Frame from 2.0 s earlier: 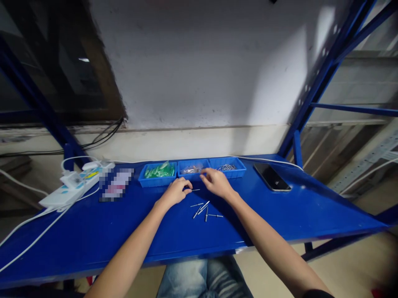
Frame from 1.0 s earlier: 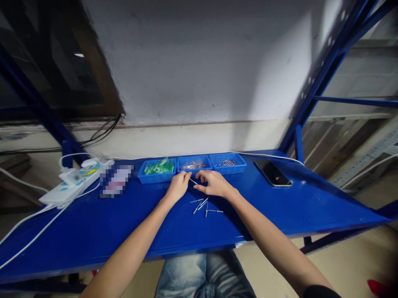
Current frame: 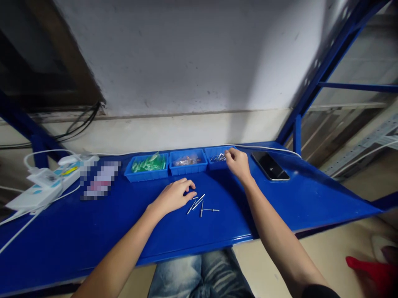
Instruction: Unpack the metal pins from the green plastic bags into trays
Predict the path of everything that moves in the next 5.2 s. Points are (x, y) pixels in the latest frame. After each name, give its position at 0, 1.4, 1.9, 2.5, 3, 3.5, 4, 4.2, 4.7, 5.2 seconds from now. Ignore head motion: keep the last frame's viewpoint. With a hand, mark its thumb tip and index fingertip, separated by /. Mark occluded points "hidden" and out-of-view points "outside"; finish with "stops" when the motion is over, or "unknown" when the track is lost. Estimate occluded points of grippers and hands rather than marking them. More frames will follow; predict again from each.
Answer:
metal pin: (195, 198) (187, 183) (188, 179) (189, 177) (189, 174) hidden hidden hidden hidden hidden
metal pin: (192, 207) (192, 207) (192, 207) (192, 207) (192, 207) (190, 200) (189, 177) (190, 176) (188, 172) (194, 167)
left hand: (194, 193)/(194, 190) (185, 181)/(185, 185) (187, 176)/(187, 175) (186, 174)/(185, 182) (187, 174)/(186, 182) (187, 201)/(191, 197) (184, 177)/(187, 178) (186, 177)/(188, 178) (183, 172)/(183, 173) (191, 179)/(189, 183)
right hand: (228, 152)/(228, 160) (191, 184)/(189, 178) (193, 180)/(191, 181) (192, 179)/(192, 178) (193, 177)/(194, 180) (219, 156)/(223, 155) (193, 180)/(193, 179) (194, 176)/(194, 179) (195, 172)/(195, 176) (201, 167)/(201, 172)

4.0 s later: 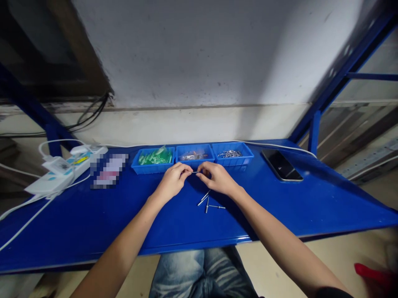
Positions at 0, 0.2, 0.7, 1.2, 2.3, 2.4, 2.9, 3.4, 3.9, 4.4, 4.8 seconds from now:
metal pin: (195, 172) (196, 171) (194, 166) (201, 162) hidden hidden hidden hidden hidden hidden hidden
metal pin: (203, 199) (203, 199) (203, 199) (203, 199) (194, 169) (196, 169) (208, 155) hidden hidden hidden hidden
metal pin: (207, 205) (207, 205) (207, 205) (207, 205) (207, 205) (207, 205) (207, 205) (206, 192) (196, 175) (193, 175) (194, 167)
left hand: (189, 172)/(192, 173) (191, 172)/(193, 173) (189, 166)/(189, 167) (197, 174)/(194, 178) (192, 172)/(192, 172) (192, 171)/(192, 173) (198, 177)/(196, 176) (200, 189)/(199, 191) (192, 171)/(193, 175) (190, 168)/(191, 171) (191, 167)/(190, 169)
right hand: (199, 175)/(198, 174) (200, 171)/(199, 174) (201, 167)/(201, 171) (207, 163)/(207, 167) (200, 171)/(201, 174) (201, 170)/(201, 174) (215, 157)/(214, 159) (204, 167)/(204, 165) (199, 176)/(198, 177) (199, 176)/(197, 174) (198, 171)/(197, 171)

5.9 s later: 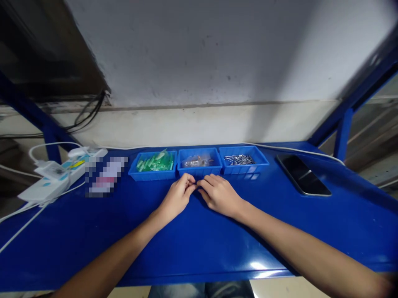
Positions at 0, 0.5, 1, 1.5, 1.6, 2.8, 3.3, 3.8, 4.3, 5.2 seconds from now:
metal pin: (196, 185) (198, 184) (210, 210) (216, 200) (211, 202) (202, 187) hidden hidden hidden hidden
left hand: (194, 185)/(194, 184) (196, 186)/(196, 188) (208, 214)/(205, 203) (200, 202)/(205, 199) (204, 203)/(205, 197) (198, 190)/(198, 195) (216, 185)/(216, 184) (206, 177)/(208, 180) (207, 177)/(209, 181) (206, 176)/(211, 183)
right hand: (201, 191)/(200, 189) (205, 185)/(204, 187) (210, 183)/(207, 186) (224, 202)/(214, 196) (220, 200)/(210, 199) (213, 186)/(214, 191) (234, 164)/(235, 177) (213, 185)/(212, 181) (214, 183)/(214, 186) (244, 165)/(243, 168)

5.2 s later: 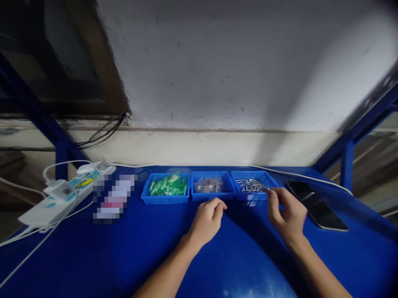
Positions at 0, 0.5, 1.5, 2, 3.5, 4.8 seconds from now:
blue plastic tray: (211, 185) (215, 188) (215, 182) (218, 183) (219, 185) (217, 168)
blue plastic tray: (255, 185) (258, 185) (262, 186) (262, 187) (260, 194) (251, 166)
clear bags of metal parts: (210, 185) (213, 187) (212, 183) (228, 198) (228, 219) (228, 219)
pile of metal pins: (251, 185) (256, 184) (261, 187) (262, 189) (254, 222) (260, 223)
left hand: (223, 203)/(227, 211) (216, 197)/(216, 197) (210, 189)/(210, 188) (221, 203)/(212, 181) (220, 204)/(211, 180) (208, 172)/(189, 162)
right hand: (264, 196)/(262, 197) (259, 189)/(262, 199) (281, 181)/(281, 179) (283, 184)/(286, 178) (271, 213)/(273, 201) (266, 161)/(273, 158)

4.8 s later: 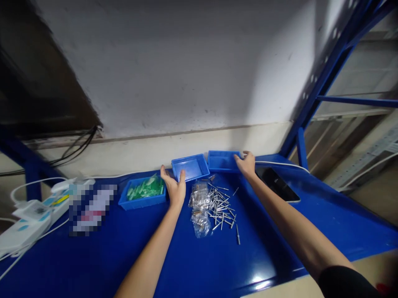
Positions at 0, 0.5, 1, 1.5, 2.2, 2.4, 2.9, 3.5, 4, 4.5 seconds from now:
blue plastic tray: (143, 192) (143, 192) (143, 192) (143, 192) (143, 192) (143, 192) (144, 195) (143, 205) (143, 204) (138, 200)
blue plastic tray: (225, 161) (219, 164) (219, 163) (227, 169) (222, 169) stops
bunch of green plastic bags: (146, 188) (146, 188) (146, 188) (146, 188) (146, 188) (146, 188) (144, 193) (141, 205) (137, 208) (133, 203)
left hand: (181, 172)/(163, 166) (180, 177)/(189, 171) (184, 178)/(189, 174) (184, 186)/(190, 181) (145, 190)/(139, 179) (142, 205)/(136, 184) (136, 206)/(122, 181) (148, 220)/(128, 213) (148, 222)/(127, 222) (144, 218)/(121, 215)
right hand: (234, 155)/(240, 152) (228, 161)/(227, 162) (230, 163)/(227, 165) (241, 166)/(239, 168) (216, 186)/(216, 177) (198, 201)/(201, 189) (202, 209)/(202, 203) (137, 212)/(154, 194) (137, 232)/(149, 190) (135, 211)/(139, 199)

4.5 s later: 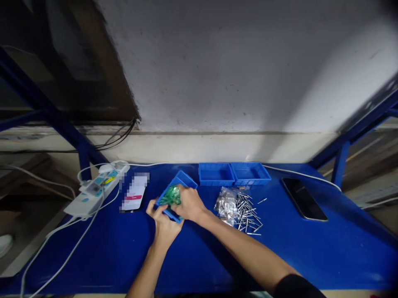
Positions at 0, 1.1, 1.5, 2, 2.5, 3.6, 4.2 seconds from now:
blue plastic tray: (177, 195) (185, 204) (183, 207) (183, 205) (184, 206) (188, 211) (188, 207)
bunch of green plastic bags: (171, 196) (239, 217) (241, 223) (241, 223) (238, 224) (244, 220) (244, 220)
small green plastic bag: hidden (186, 203) (184, 206) (185, 205) (186, 205) (185, 210) (210, 207)
left hand: (180, 209)/(165, 207) (188, 220)/(169, 213) (188, 225)/(165, 216) (189, 224)/(165, 213) (189, 223)/(165, 212) (188, 230)/(180, 229) (190, 224)/(172, 210)
right hand: (173, 203)/(175, 193) (241, 197)/(247, 187) (249, 206)/(259, 194) (250, 231)/(251, 214) (241, 222)/(243, 204) (214, 218)/(213, 200) (208, 213)/(210, 206)

